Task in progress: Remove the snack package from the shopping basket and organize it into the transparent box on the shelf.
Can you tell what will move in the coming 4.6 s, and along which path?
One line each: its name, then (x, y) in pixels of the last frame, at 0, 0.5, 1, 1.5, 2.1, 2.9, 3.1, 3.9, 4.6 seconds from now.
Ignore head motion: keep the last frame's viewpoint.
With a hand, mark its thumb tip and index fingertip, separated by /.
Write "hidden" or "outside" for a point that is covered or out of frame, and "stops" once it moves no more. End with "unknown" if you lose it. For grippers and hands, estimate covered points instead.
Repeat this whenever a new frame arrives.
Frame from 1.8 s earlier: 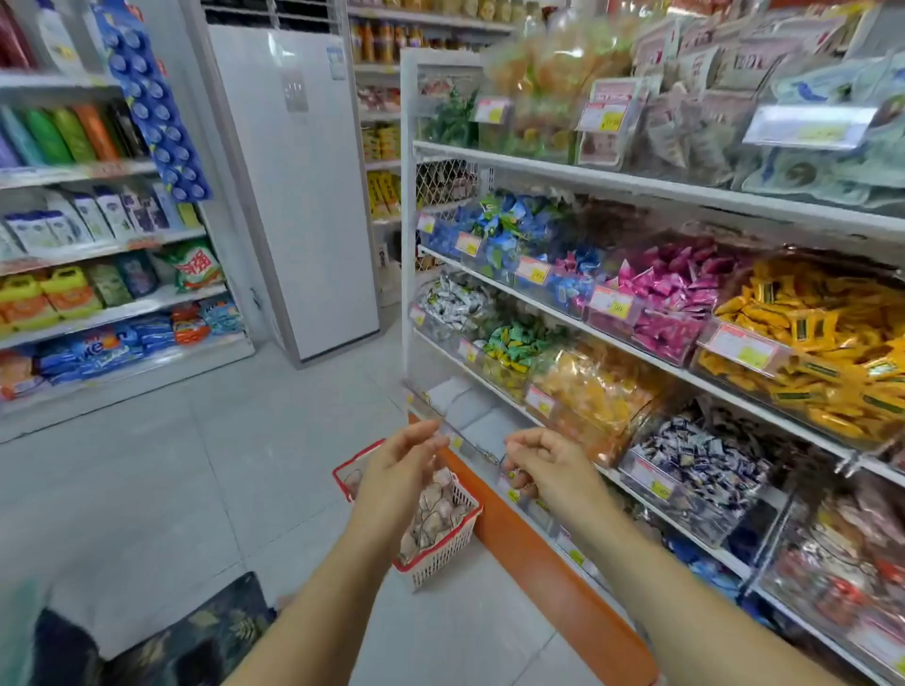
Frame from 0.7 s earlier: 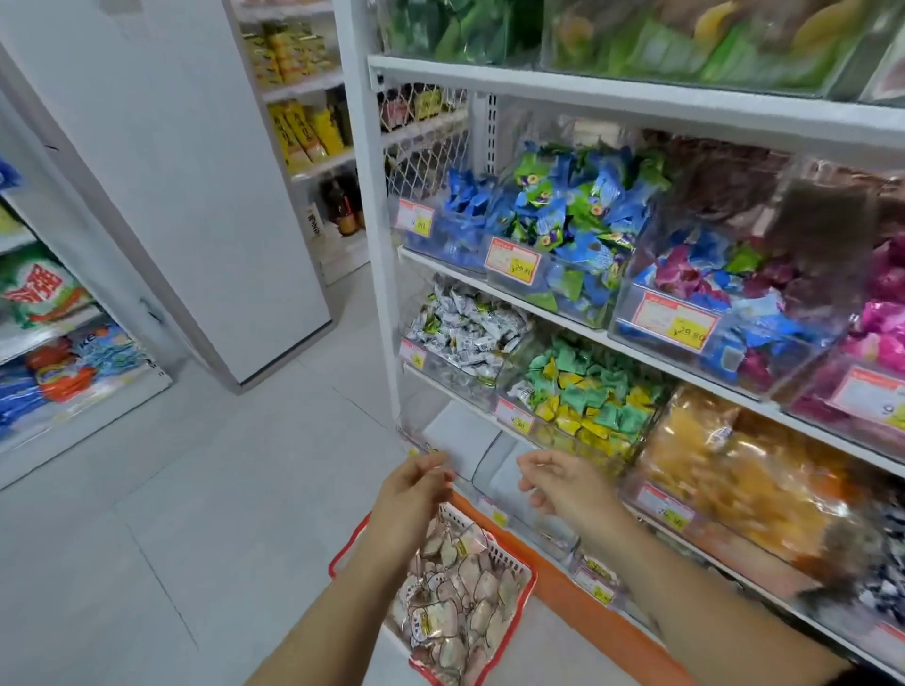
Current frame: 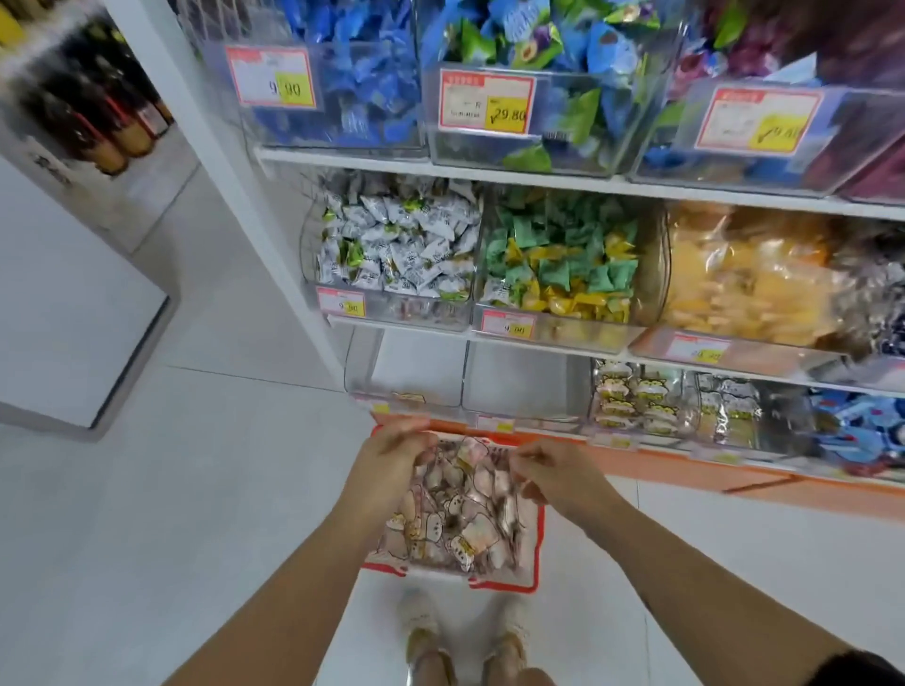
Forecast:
orange fox candy pouch: hidden hidden (410, 509) (415, 504) (438, 510) (449, 516) (445, 499) (487, 562) (428, 542)
orange fox candy pouch: hidden hidden (397, 537) (397, 537) (397, 537) (397, 537) (398, 536) (442, 538) (412, 521)
left hand: (424, 441)/(435, 427) (397, 489)/(410, 487) (406, 485)/(413, 476) (405, 487)/(411, 476) (430, 508)/(433, 495) (404, 519)/(404, 505) (391, 520)/(401, 510) (440, 506)/(442, 502) (407, 494)/(407, 514)
right hand: (510, 459)/(510, 475) (480, 492)/(477, 498) (412, 488)/(416, 488) (418, 488)/(420, 481) (464, 503)/(468, 504) (452, 497)/(462, 499) (449, 478)/(455, 478) (508, 549)/(508, 547) (426, 514)/(429, 501)

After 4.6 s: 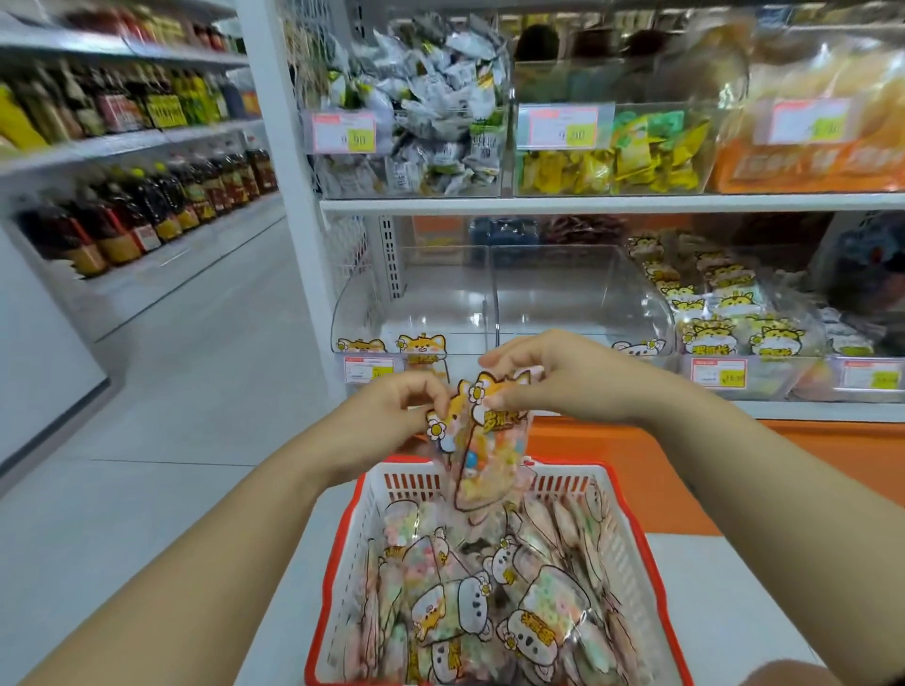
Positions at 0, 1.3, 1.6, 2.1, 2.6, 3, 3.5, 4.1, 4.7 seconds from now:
orange fox candy pouch: (493, 441) (447, 275) (456, 303) (463, 362) stops
orange fox candy pouch: (452, 436) (430, 281) hidden hidden hidden hidden hidden hidden hidden
white koala candy pouch: hidden hidden hidden hidden hidden hidden hidden (529, 520) (499, 520)
left hand: (434, 424)/(442, 427) (434, 304)/(437, 280) (417, 350)/(416, 342) (408, 346)/(410, 351) (412, 347)/(418, 347) (418, 349)/(424, 341) (488, 477)/(503, 464) (520, 520)/(504, 533) (486, 507)/(482, 516)
right hand: (481, 403)/(480, 394) (456, 285)/(464, 275) (473, 294)/(471, 297) (465, 344)/(472, 350) (471, 337)/(452, 346) (467, 348)/(440, 335) (530, 472)/(521, 472) (566, 563)/(525, 528) (517, 530)/(519, 505)

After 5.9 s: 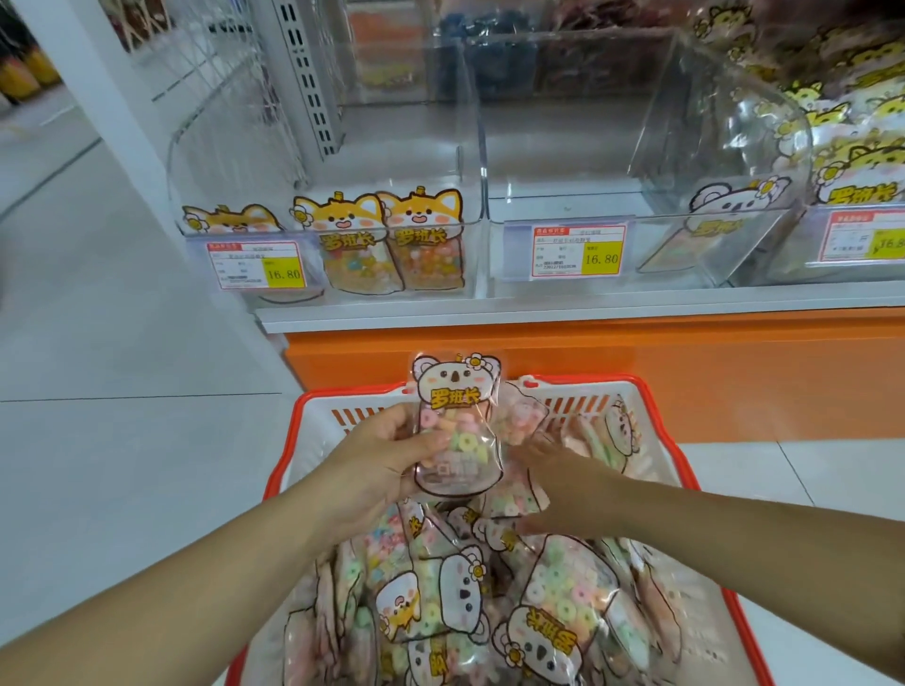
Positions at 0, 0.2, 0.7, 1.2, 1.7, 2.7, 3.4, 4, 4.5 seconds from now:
white koala candy pouch: (455, 423) (421, 431) (425, 422) (487, 422) (571, 395) (517, 215) (514, 236) (527, 244) (530, 240)
white koala candy pouch: (512, 488) (494, 498) (528, 421) (515, 413) (605, 378) (531, 212) (540, 234) (548, 240) (553, 236)
left hand: (446, 444)/(451, 427) (415, 445)/(422, 426) (415, 432)/(427, 422) (528, 445)/(512, 417) (607, 479)/(599, 350) (473, 191)/(488, 125) (487, 230)/(504, 194) (487, 237)/(504, 196) (496, 226)/(510, 191)
right hand: (514, 533)/(505, 449) (497, 549)/(487, 449) (522, 495)/(539, 433) (506, 505)/(517, 421) (613, 466)/(594, 363) (521, 230)/(532, 209) (484, 209)/(530, 235) (534, 266)/(529, 212) (532, 219)/(536, 213)

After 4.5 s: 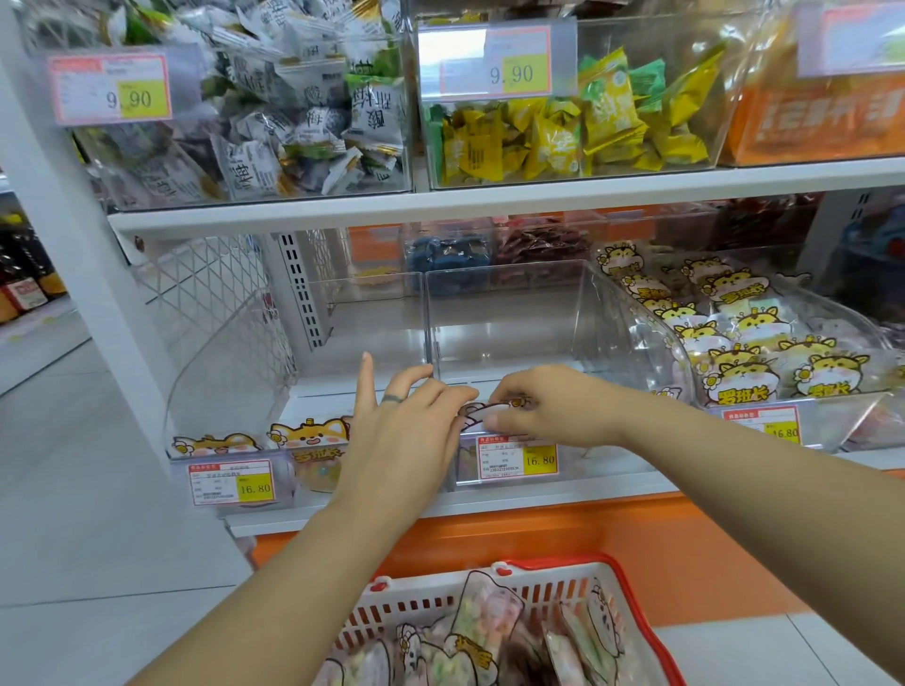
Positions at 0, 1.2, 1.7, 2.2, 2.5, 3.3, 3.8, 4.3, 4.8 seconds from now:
white koala candy pouch: (506, 430) (518, 434) (523, 442) stops
white koala candy pouch: outside outside outside outside outside (421, 657) outside outside outside
left hand: (453, 428)/(462, 400) (441, 445)/(455, 407) outside outside outside (404, 648)/(396, 635) outside/(310, 675) (328, 669)/(330, 659) (445, 662)/(466, 663)
right hand: (482, 423)/(488, 412) (504, 422)/(492, 379) outside outside outside outside/(453, 654) outside (523, 644)/(508, 651) (559, 590)/(530, 569)

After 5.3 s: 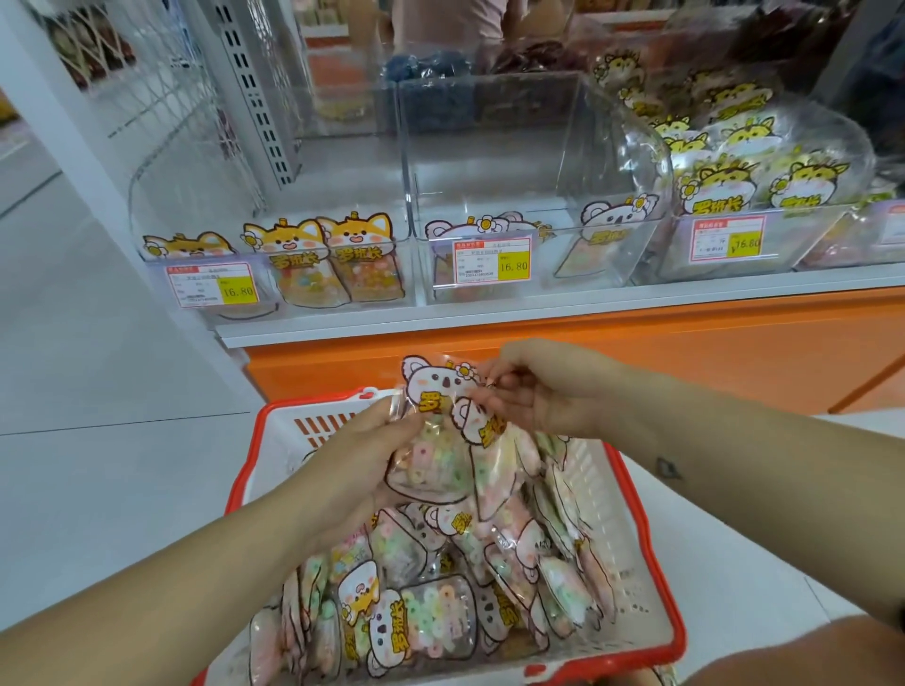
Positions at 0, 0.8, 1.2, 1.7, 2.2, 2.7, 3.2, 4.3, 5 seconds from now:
white koala candy pouch: (496, 250) (496, 250) (496, 250) (496, 250) (497, 239) (476, 229) (480, 239) (476, 235) (482, 239)
white koala candy pouch: (433, 429) (454, 391) (518, 319) (594, 96) (565, 180) (521, 215) (545, 235) stops
left hand: (425, 418)/(440, 408) (482, 412)/(464, 379) (507, 367)/(497, 286) (514, 179)/(513, 170) (512, 199)/(496, 213) (475, 190)/(484, 200) (473, 219)/(478, 210) (443, 187)/(463, 204) (461, 205)/(475, 204)
right hand: (483, 386)/(479, 382) (471, 310)/(484, 300) (507, 347)/(508, 301) (593, 122)/(597, 81) (557, 194)/(554, 166) (514, 233)/(499, 202) (553, 238)/(524, 216) (530, 230)/(506, 210) (528, 237)/(517, 206)

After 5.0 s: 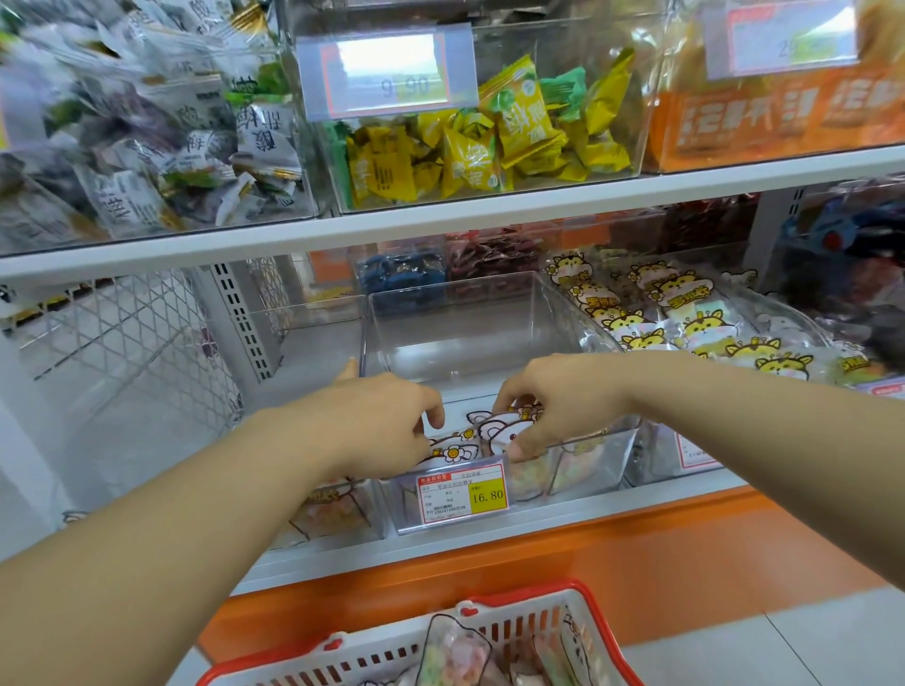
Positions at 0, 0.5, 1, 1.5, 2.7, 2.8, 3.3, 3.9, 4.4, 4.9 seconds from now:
white koala candy pouch: hidden hidden hidden hidden hidden hidden outside outside (428, 669) outside
left hand: (426, 429)/(443, 419) (447, 418)/(453, 430) (427, 417)/(423, 435) (423, 428)/(434, 425) (410, 662)/(422, 649) outside outside outside outside outside
right hand: (501, 458)/(488, 412) (510, 405)/(505, 416) (509, 424)/(526, 423) (504, 450)/(497, 419) outside/(502, 671) outside outside (533, 665)/outside outside (544, 669)/(534, 674)

